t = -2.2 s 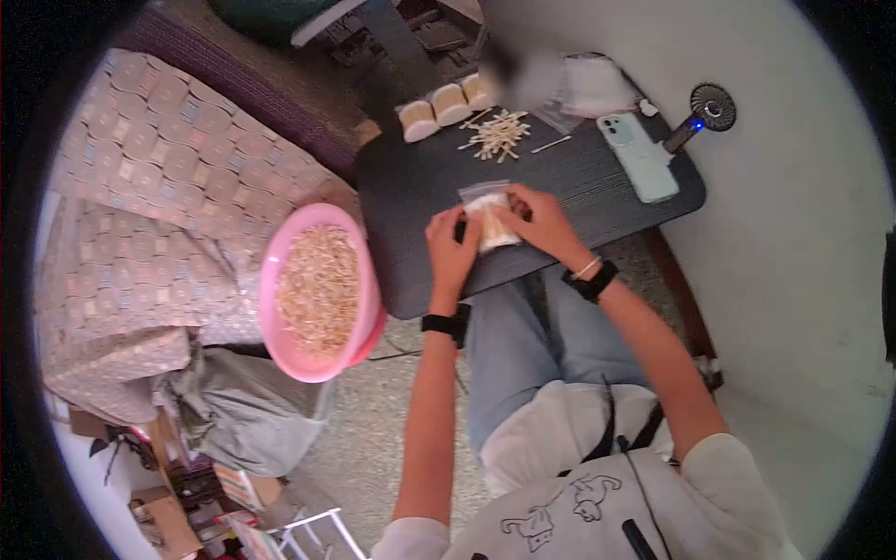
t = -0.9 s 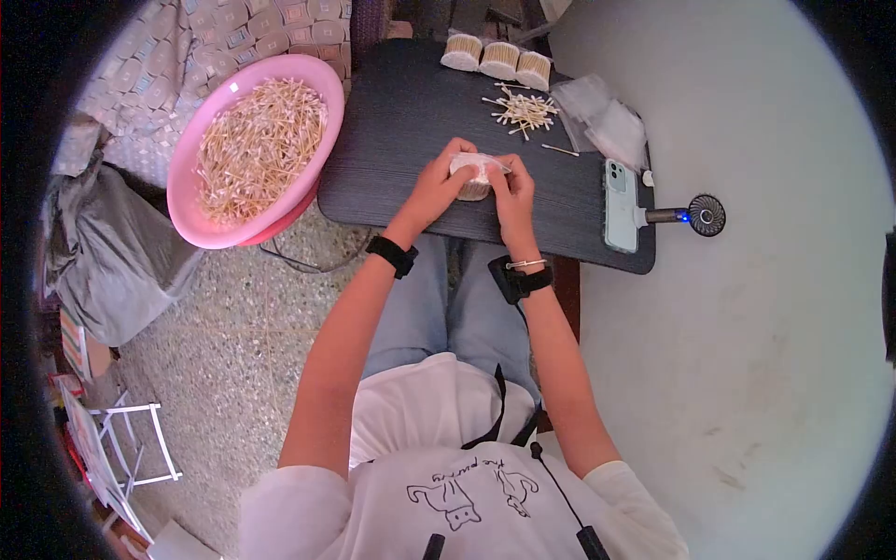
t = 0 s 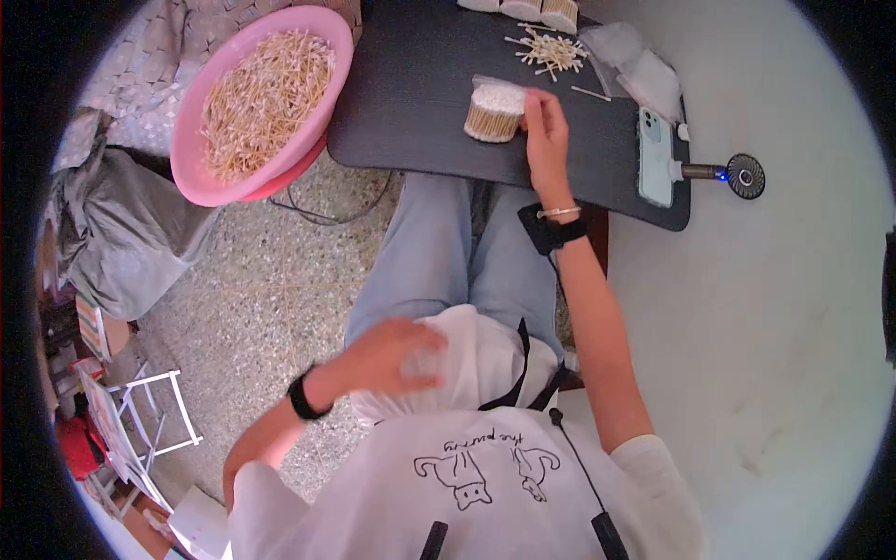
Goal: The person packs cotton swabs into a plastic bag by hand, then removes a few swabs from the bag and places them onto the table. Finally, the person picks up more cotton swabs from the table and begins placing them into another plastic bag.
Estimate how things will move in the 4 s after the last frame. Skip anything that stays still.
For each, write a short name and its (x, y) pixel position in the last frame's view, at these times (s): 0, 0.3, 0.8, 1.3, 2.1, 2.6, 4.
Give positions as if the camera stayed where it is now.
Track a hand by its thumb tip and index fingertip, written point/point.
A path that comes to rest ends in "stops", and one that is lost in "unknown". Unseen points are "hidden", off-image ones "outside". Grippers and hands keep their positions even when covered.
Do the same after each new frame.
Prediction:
clear zip bag of cotton swabs: (494, 112) (494, 111) (495, 111) (495, 111) (495, 111) (495, 109) (478, 94)
left hand: (435, 383)/(439, 352) (467, 399)/(455, 392) (470, 401)/(476, 382) (487, 450)/(509, 429) (459, 405)/(492, 389) (456, 406)/(488, 383) (480, 84)/(473, 70)
right hand: (529, 99)/(521, 96) (528, 100)/(517, 107) (529, 99)/(518, 107) (527, 100)/(516, 109) (529, 100)/(518, 109) (529, 99)/(517, 111) (488, 128)/(509, 81)

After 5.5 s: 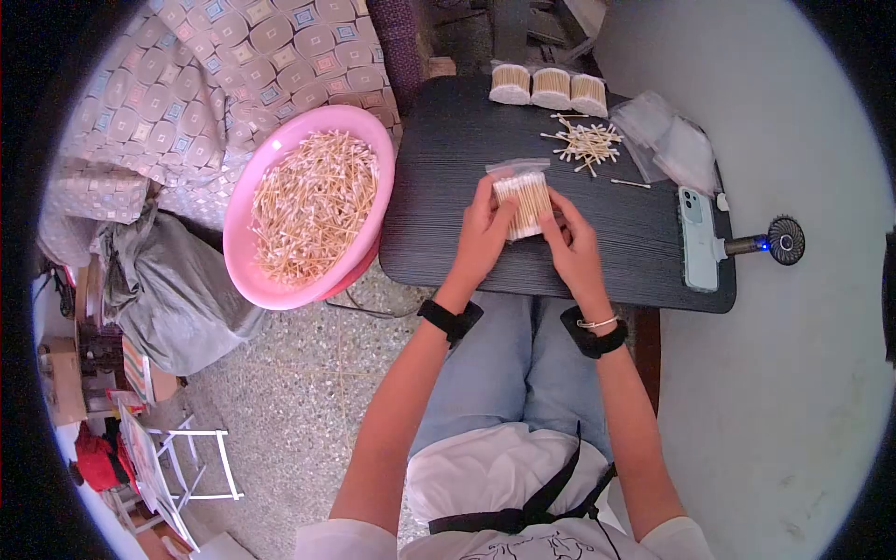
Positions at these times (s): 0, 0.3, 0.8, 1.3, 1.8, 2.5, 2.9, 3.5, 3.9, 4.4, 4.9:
clear zip bag of cotton swabs: (522, 202) (521, 197) (522, 195) (527, 191) (529, 194) (543, 202) (536, 202) stops
left hand: (513, 197)/(507, 172) (508, 193)/(500, 170) (507, 197)/(501, 164) (527, 232)/(502, 157) (529, 229)/(504, 159) (535, 238)/(526, 173) (522, 227)/(523, 174) (512, 211)/(522, 183) stops
right hand: (541, 216)/(548, 189) (536, 231)/(552, 185) (534, 234)/(553, 182) (539, 230)/(559, 179) (538, 226)/(562, 182) (541, 221)/(559, 188) (568, 209)/(589, 176) (578, 203)/(574, 194) (569, 210)/(568, 197) (585, 210)/(578, 202) (572, 210)/(566, 206)

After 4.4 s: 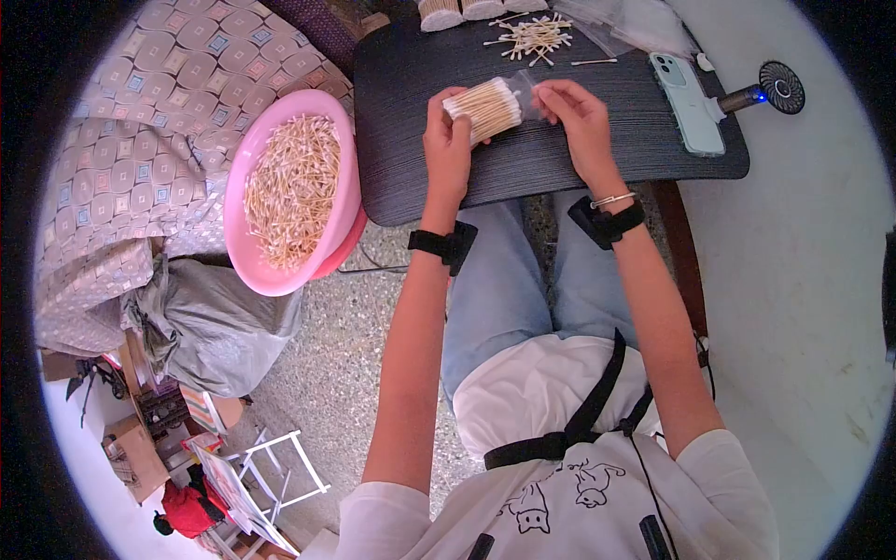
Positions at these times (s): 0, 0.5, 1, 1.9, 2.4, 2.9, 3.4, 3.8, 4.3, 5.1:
left hand: (462, 115)/(465, 92) (468, 117)/(472, 93) (469, 115)/(468, 97) (475, 109)/(463, 95) (456, 108)/(463, 89) (461, 120)/(470, 84) (459, 121)/(470, 93) (462, 125)/(471, 96) (463, 119)/(470, 101) (492, 123)/(481, 98)
right hand: (542, 95)/(534, 90) (530, 100)/(525, 99) (533, 100)/(522, 91) (526, 108)/(514, 91) (520, 110)/(512, 89) (528, 103)/(518, 90) (522, 109)/(514, 93) (522, 109)/(514, 93) (526, 106)/(517, 100) (526, 103)/(520, 107)

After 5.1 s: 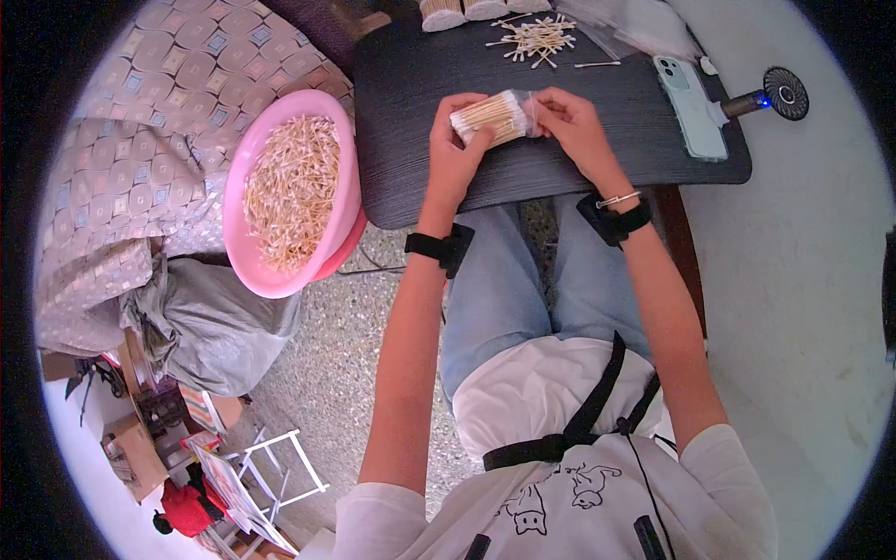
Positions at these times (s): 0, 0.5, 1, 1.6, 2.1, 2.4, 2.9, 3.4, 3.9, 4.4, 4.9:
left hand: (493, 126)/(482, 101) (493, 123)/(477, 103) (482, 114)/(474, 105) (476, 110)/(468, 105) (456, 104)/(472, 99) (452, 104)/(471, 98) (475, 113)/(474, 98) (472, 117)/(474, 99) (451, 104)/(472, 98) (485, 112)/(471, 91) (488, 115)/(466, 95)
right hand: (529, 106)/(523, 110) (526, 104)/(521, 113) (524, 106)/(518, 110) (518, 104)/(516, 109) (529, 93)/(519, 101) (534, 93)/(530, 88) (534, 97)/(525, 91) (533, 97)/(523, 90) (540, 99)/(531, 99) (525, 113)/(524, 96) (522, 117)/(532, 88)

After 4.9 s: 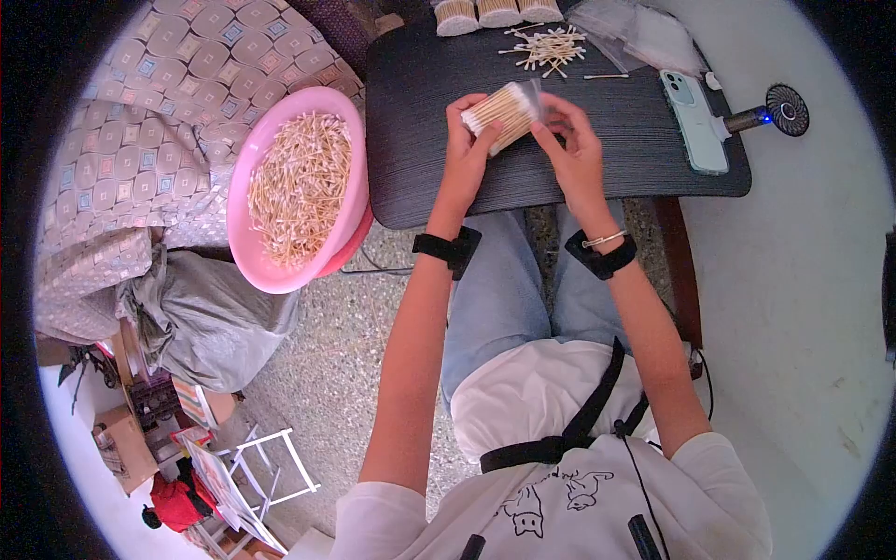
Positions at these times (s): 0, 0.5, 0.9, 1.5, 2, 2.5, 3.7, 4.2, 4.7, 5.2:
clear zip bag of cotton swabs: (503, 116) (518, 132) (521, 136) (525, 141) (522, 131) (500, 123) (516, 136) (534, 127) (532, 133) (534, 138)
left hand: (501, 121)/(480, 101) (527, 142)/(509, 107) (514, 133)/(511, 112) (510, 130)/(515, 130) (529, 126)/(522, 114) (487, 109)/(495, 104) (517, 120)/(518, 114) (523, 125)/(514, 103) (516, 121)/(523, 109) (521, 126)/(528, 115)
right hand: (533, 125)/(544, 97) (528, 131)/(530, 99) (532, 131)/(527, 108) (538, 128)/(530, 117) (543, 116)/(533, 107) (530, 155)/(522, 98) (546, 114)/(546, 88) (587, 102)/(573, 102) (569, 126)/(565, 121) (564, 133)/(564, 133)

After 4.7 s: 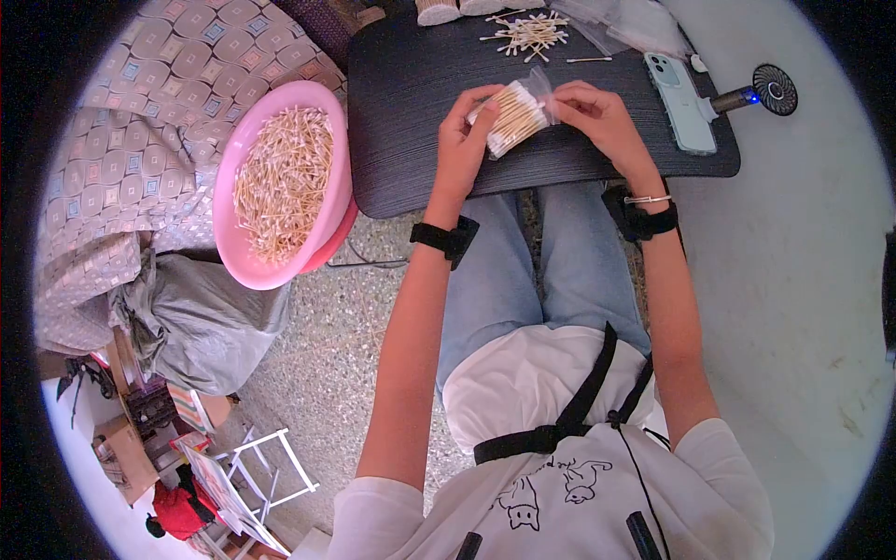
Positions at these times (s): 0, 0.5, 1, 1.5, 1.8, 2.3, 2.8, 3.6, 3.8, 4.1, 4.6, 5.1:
left hand: (496, 104)/(504, 92) (502, 109)/(509, 98) (505, 111)/(511, 101) (505, 113)/(512, 102) (506, 114)/(512, 103) (507, 114)/(513, 103) (505, 113)/(512, 104) (508, 121)/(512, 98) (507, 139)/(518, 93) stops
right hand: (551, 107)/(547, 103) (546, 114)/(546, 114) (558, 107)/(555, 121) (555, 107)/(557, 115) (561, 110)/(560, 113) (562, 120)/(562, 112) (555, 124)/(554, 124) (562, 111)/(559, 117) (568, 109)/(564, 113) (569, 112)/(564, 114) (562, 117)/(560, 123) (564, 116)/(560, 123)

